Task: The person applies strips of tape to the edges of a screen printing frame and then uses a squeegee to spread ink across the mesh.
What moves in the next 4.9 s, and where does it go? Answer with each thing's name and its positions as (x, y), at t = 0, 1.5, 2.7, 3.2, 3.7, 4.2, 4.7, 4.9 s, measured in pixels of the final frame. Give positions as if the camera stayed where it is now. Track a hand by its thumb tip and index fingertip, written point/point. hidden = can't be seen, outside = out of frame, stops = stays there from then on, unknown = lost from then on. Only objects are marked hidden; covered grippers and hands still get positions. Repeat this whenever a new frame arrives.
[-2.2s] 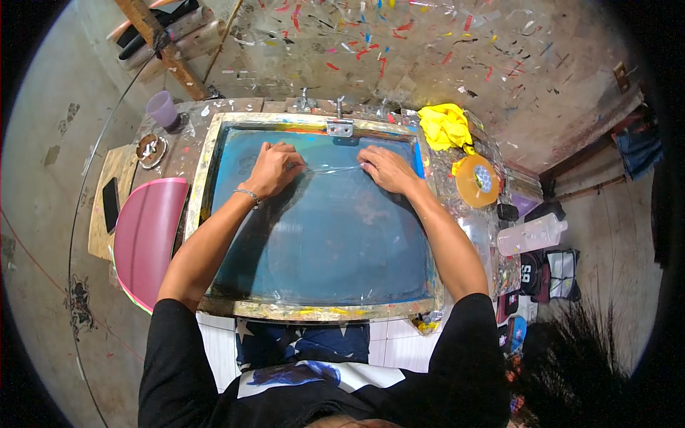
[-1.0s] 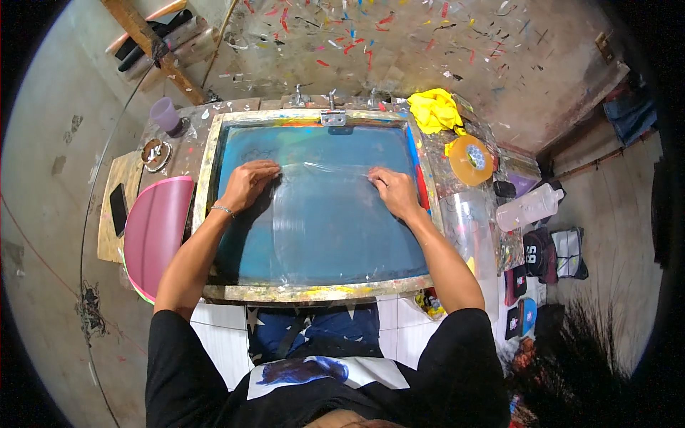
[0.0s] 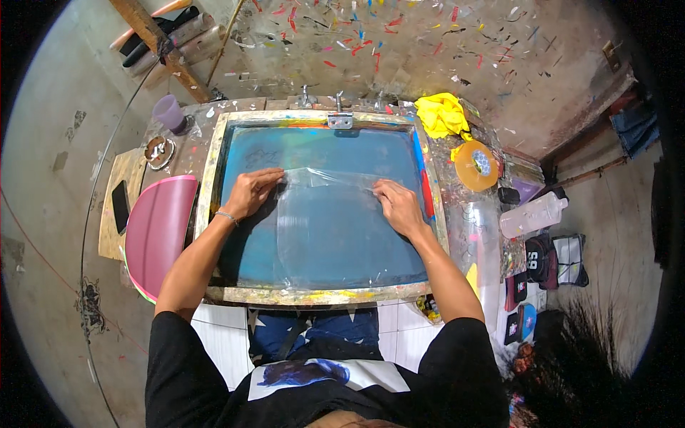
strip of clear tape: (330, 177) (338, 187) (333, 161) (332, 163) (337, 166) stops
left hand: (276, 181)/(280, 174) (283, 192)/(299, 174) (295, 166)/(286, 161) (298, 165)/(287, 152) (299, 168)/(298, 151) (308, 167)/(301, 149) stops
right hand: (381, 195)/(379, 191) (383, 197)/(381, 194) (378, 153)/(376, 152) (375, 154)/(375, 153) (378, 161)/(377, 159) stops

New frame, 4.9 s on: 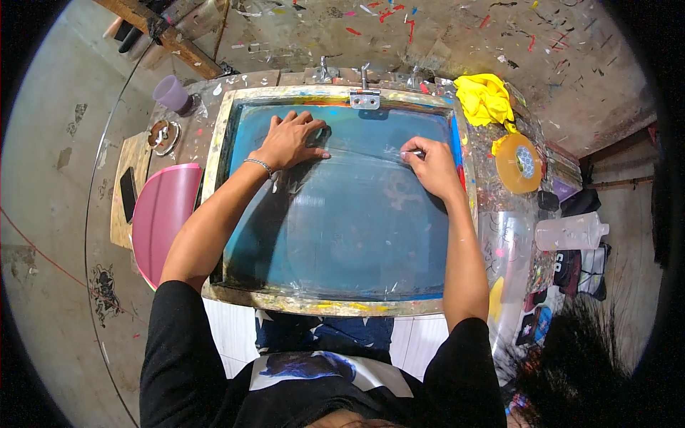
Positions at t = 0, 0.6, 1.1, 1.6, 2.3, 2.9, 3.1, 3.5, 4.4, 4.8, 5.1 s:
strip of clear tape: (365, 154) (364, 153) (358, 151) (360, 151) (361, 151) (361, 149) (361, 150) (361, 152) (353, 167) (354, 178) (355, 182)
left hand: (327, 156)/(322, 127) (328, 158)/(322, 125) (315, 129)/(318, 122) (320, 127)/(318, 125) (318, 129)/(315, 124) (313, 126)/(310, 123) (316, 123)/(315, 121) (322, 118)/(321, 111) (299, 168)/(299, 164) (298, 188)/(302, 179) (300, 197)/(304, 187)
right hand: (406, 155)/(406, 151) (406, 156)/(406, 153) (406, 154)/(406, 152) (406, 156)/(406, 153) (406, 155)/(406, 152) (407, 153)/(407, 150) (407, 153)/(406, 150) (407, 153)/(407, 150) (415, 177)/(410, 169) (414, 204)/(407, 197) (415, 208)/(409, 200)

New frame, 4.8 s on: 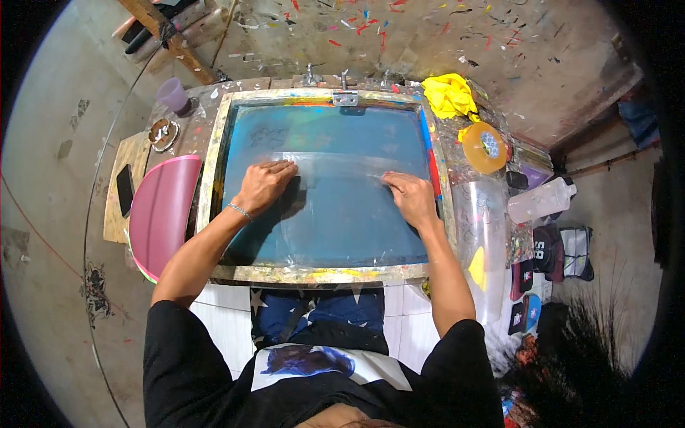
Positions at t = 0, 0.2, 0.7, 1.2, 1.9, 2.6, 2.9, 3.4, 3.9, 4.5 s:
left hand: (289, 175)/(293, 168) (291, 183)/(295, 175) (288, 192)/(292, 184) (277, 157)/(285, 140) (272, 144)/(275, 144) (275, 152)/(283, 146) (279, 161)/(279, 151) (299, 158)/(305, 137) (299, 160)/(299, 155) (286, 159)/(287, 155)
right hand: (392, 184)/(386, 178) (393, 187)/(387, 181) (393, 198)/(387, 192) (404, 165)/(398, 150) (403, 150)/(402, 147) (389, 169)/(388, 151) (387, 165)/(389, 157) (367, 163)/(368, 152) (372, 163)/(371, 158) (387, 164)/(384, 158)

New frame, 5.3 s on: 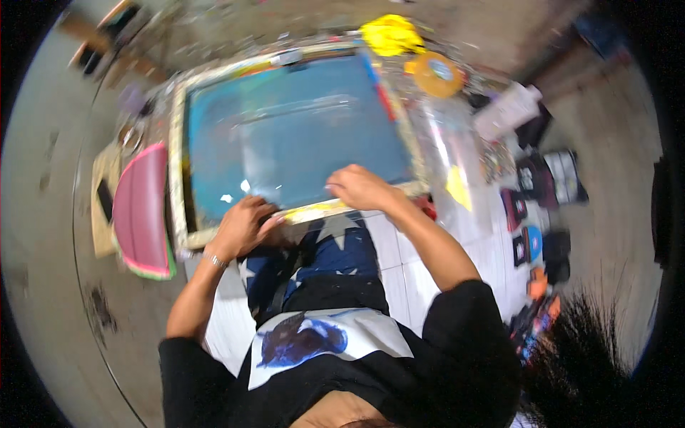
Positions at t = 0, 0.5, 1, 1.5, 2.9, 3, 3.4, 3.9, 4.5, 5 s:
wooden screen printing frame with blue mesh: (291, 137) (291, 137) (291, 137) (291, 137) (291, 137) (291, 137) (291, 137) (280, 136) (318, 37) hidden
wooden squeegee with red blade: (496, 160) (496, 160) (478, 155) (418, 92) (286, 115) (283, 118) (307, 193) (306, 200) hidden hidden
clear plastic sheet with yellow patch: (452, 160) (452, 160) (452, 160) (452, 160) (452, 160) (452, 160) (452, 160) (452, 160) (411, 172) (374, 183)
left hand: (279, 219)/(273, 211) (242, 216)/(242, 205) (264, 219)/(266, 215) (274, 236)/(263, 211) (267, 230)/(257, 208) (266, 229)/(251, 209) (270, 231)/(253, 214) (264, 235)/(251, 215) (160, 99)/(154, 71) (335, 245)/(336, 222)
right hand: (327, 189)/(335, 192) (470, 132)/(473, 128) (472, 157)/(484, 160) (434, 107)/(430, 81) (298, 111)/(291, 97) (299, 117)/(293, 103) (322, 199)/(309, 182) (317, 227)/(311, 196) (232, 52)/(288, 22) unknown

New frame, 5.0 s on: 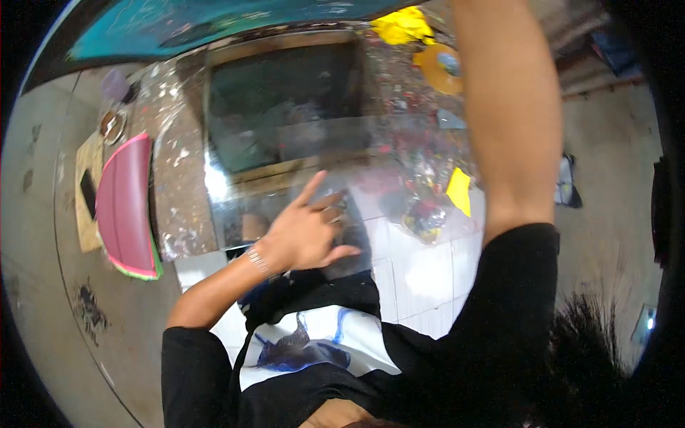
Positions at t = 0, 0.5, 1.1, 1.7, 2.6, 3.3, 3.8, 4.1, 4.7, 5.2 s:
wooden screen printing frame with blue mesh: hidden hidden (272, 14) (239, 15) outside outside outside outside outside outside
roll of yellowish packing tape: (443, 68) (443, 68) (443, 68) (450, 57) (460, 40) (438, 15) stops
left hand: (333, 249)/(335, 225) (197, 178)/(153, 131) outside outside unknown

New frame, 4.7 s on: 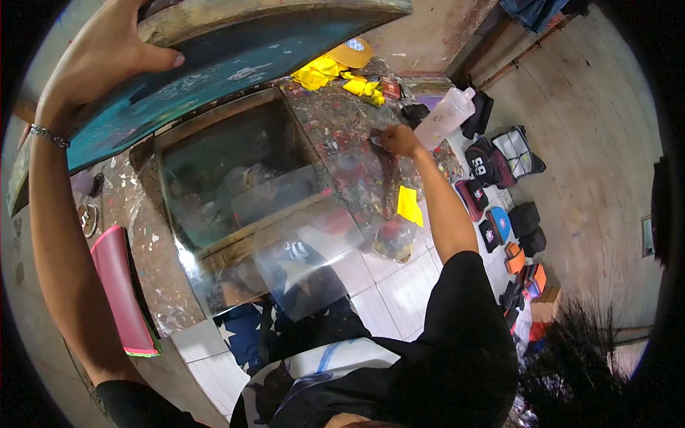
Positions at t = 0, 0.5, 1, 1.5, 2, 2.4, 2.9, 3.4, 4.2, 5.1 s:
wooden screen printing frame with blue mesh: (203, 75) (197, 79) (199, 81) (180, 99) (195, 177) (211, 203) (218, 203) (211, 211) (221, 206) (224, 205)
wooden squeegee with red blade: hidden hidden hidden hidden (245, 159) (265, 244) (269, 247) (262, 231) (269, 250) (268, 252)
clear plastic sheet with yellow patch: (321, 227) (317, 226) (317, 223) (317, 220) (292, 232) (307, 264) (310, 265) (313, 250) (316, 260) (318, 258)
blue-grey triangular scraper: (378, 139) (338, 128) stops
left hand: (152, 59)/outside (145, 64)/outside (144, 67)/outside (181, 92)/(165, 6) (222, 206)/(213, 154) (258, 260)/(259, 238) (258, 270)/(259, 242) (247, 251)/(247, 227) (268, 269)/(267, 248) (267, 269)/(265, 247)
right hand: (384, 142)/(384, 138) (396, 197)/(409, 195) (407, 194)/(408, 193) (392, 190)/(397, 166) (355, 187)/(355, 160) (376, 170)/(368, 153) (373, 170)/(367, 152) (368, 167)/(366, 145) (365, 169)/(362, 150) (363, 169)/(361, 150)

